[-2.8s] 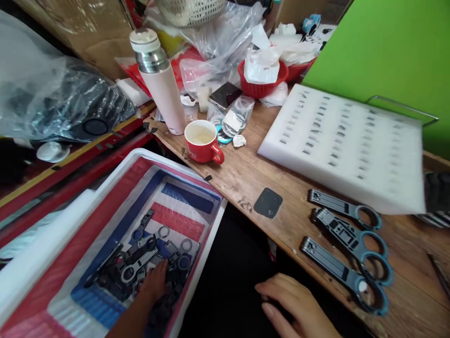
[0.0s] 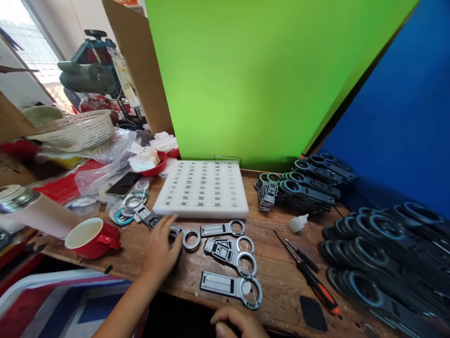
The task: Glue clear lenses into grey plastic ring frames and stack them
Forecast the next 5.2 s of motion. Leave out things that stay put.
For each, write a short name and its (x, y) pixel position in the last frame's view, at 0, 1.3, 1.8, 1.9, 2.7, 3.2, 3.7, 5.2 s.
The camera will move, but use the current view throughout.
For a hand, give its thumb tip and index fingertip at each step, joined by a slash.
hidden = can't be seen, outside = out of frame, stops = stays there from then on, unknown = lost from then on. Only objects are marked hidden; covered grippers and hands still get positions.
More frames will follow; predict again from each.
grey ring frame with slotted handle: (222, 229) (224, 227) (221, 219) (218, 221) (224, 296) (224, 292) (224, 292) (208, 241)
grey ring frame with patterned handle: hidden (236, 246) (230, 251) (233, 257) (238, 261) stops
bunch of grey ring frames: (163, 230) (185, 232) stops
left hand: (180, 230)/(178, 213) (236, 245)/(236, 233) (222, 227)/(223, 214) (218, 227)/(219, 215) (213, 306)/(223, 282) (223, 299)/(242, 287) (222, 295)/(240, 285) (228, 293)/(241, 288)
right hand: (216, 321)/(209, 319) (273, 259)/(266, 260) (274, 260)/(267, 260) (273, 260)/(267, 260) (267, 270)/(255, 256) (272, 273)/(258, 265) (273, 273)/(260, 264) (267, 277)/(256, 269)

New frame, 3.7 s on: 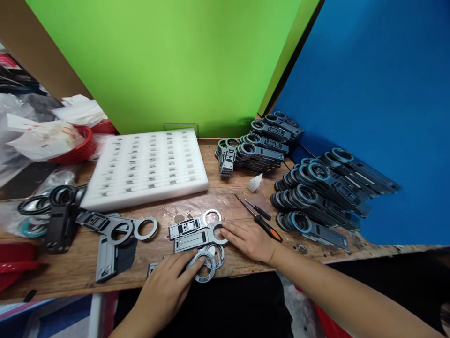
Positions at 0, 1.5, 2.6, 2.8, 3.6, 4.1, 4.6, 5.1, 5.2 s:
grey ring frame with slotted handle: (190, 268) (166, 226) stops
grey ring frame with patterned handle: (199, 238) (201, 237) (199, 233) (204, 224) (225, 225) (225, 218) (231, 222) (222, 238) (219, 238)
left hand: (186, 273)/(204, 257) (192, 269)/(206, 259) (194, 270)/(208, 260) (195, 269)/(208, 260) (200, 261)/(212, 251) (208, 245)/(210, 228) (217, 229)/(219, 211) (229, 241)/(226, 245) (228, 240)/(225, 244)
right hand: (233, 237)/(221, 232) (228, 242)/(218, 238) (226, 232)/(218, 227) (232, 228)/(223, 223) (246, 219)/(248, 229) (244, 217)/(240, 221) (249, 216)/(250, 227) (246, 213)/(233, 222) (239, 225)/(229, 222)

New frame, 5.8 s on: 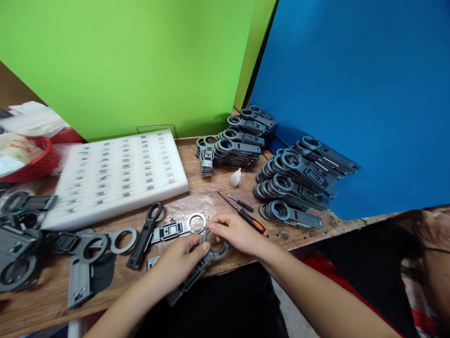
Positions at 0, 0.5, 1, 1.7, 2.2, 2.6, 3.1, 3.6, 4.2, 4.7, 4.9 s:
grey ring frame with slotted handle: (146, 236) (146, 236) (146, 236) (146, 236) (146, 236) (140, 237) (154, 222) (207, 200) (193, 241) (183, 255) (157, 249)
grey ring frame with patterned handle: (199, 269) (197, 308) (213, 279) (165, 256) (98, 251) (82, 262) (148, 247) (183, 226) (172, 223) stops
left hand: (211, 240)/(208, 252) (186, 270)/(192, 264) (182, 264)/(185, 259) (160, 274)/(162, 253) (118, 258)/(104, 250) (106, 267)/(94, 257) (152, 257)/(150, 240) (180, 238)/(185, 221) (186, 252)/(188, 227) (180, 272)/(194, 251) (157, 269)/(168, 246)
right hand: (208, 224)/(206, 231) (212, 266)/(214, 280) (226, 246)/(225, 257) (206, 237)/(200, 234) (174, 212)/(172, 212) (156, 205)/(156, 210) (166, 201)/(168, 205) (233, 186)/(232, 189) (215, 220)/(214, 226) (197, 229)/(202, 240) (208, 220)/(203, 230)

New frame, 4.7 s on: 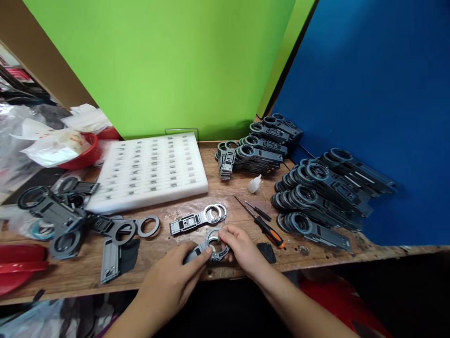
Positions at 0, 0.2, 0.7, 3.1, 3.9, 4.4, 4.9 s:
grey ring frame with slotted handle: (202, 251) (180, 241) (200, 252) (328, 230) stops
grey ring frame with patterned handle: (197, 222) (197, 222) (197, 222) hidden (209, 223) (217, 227) (227, 178)
grey ring frame with slotted handle: (209, 255) (209, 255) (200, 255) (326, 233) stops
grey ring frame with patterned handle: (195, 220) (195, 220) (195, 220) hidden (207, 221) (222, 229) (227, 177)
left hand: (198, 267)/(212, 249) (178, 260)/(188, 240) (193, 263)/(203, 244) unknown
right hand: (217, 228)/(220, 240) (228, 221)/(222, 231) (237, 225)/(234, 232) (331, 237)/(323, 221) (217, 244)/(217, 228) (223, 233)/(219, 216) (220, 182)/(226, 160)

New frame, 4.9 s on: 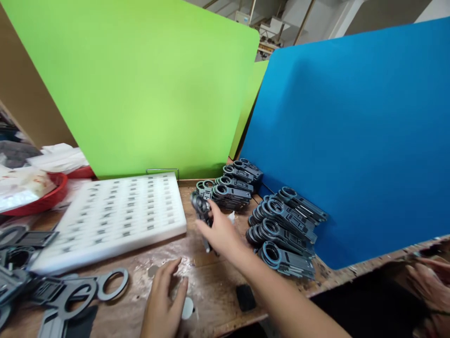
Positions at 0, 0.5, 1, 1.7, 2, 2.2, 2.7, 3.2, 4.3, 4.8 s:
grey ring frame with patterned handle: (204, 219) (201, 205) (199, 235) (199, 241) (195, 236) (195, 224) (193, 216) stops
grey ring frame with patterned handle: (205, 217) (202, 203) (200, 233) (199, 238) (196, 234) (195, 223) (193, 215) stops
left hand: (184, 280)/(181, 262) (173, 283)/(176, 267) (176, 285)/(180, 270) (178, 286)/(182, 273) (178, 286)/(183, 273) (177, 284)/(183, 273) (174, 292)/(181, 275) (174, 288)/(182, 275) unknown
right hand: (198, 223)/(204, 201) (194, 207)/(195, 190) (197, 240)/(197, 224) (203, 264)/(206, 235) (199, 258)/(195, 239) (197, 246)/(193, 231) (194, 237)/(197, 226) (187, 255)/(182, 250) (181, 269)/(185, 265) (181, 268)/(186, 264)

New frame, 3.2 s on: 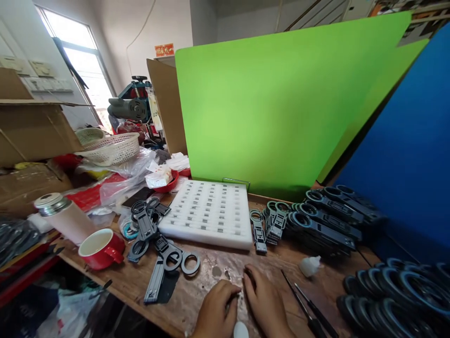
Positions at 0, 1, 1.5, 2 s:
right hand: (249, 275)/(244, 266) (241, 285)/(245, 284) stops

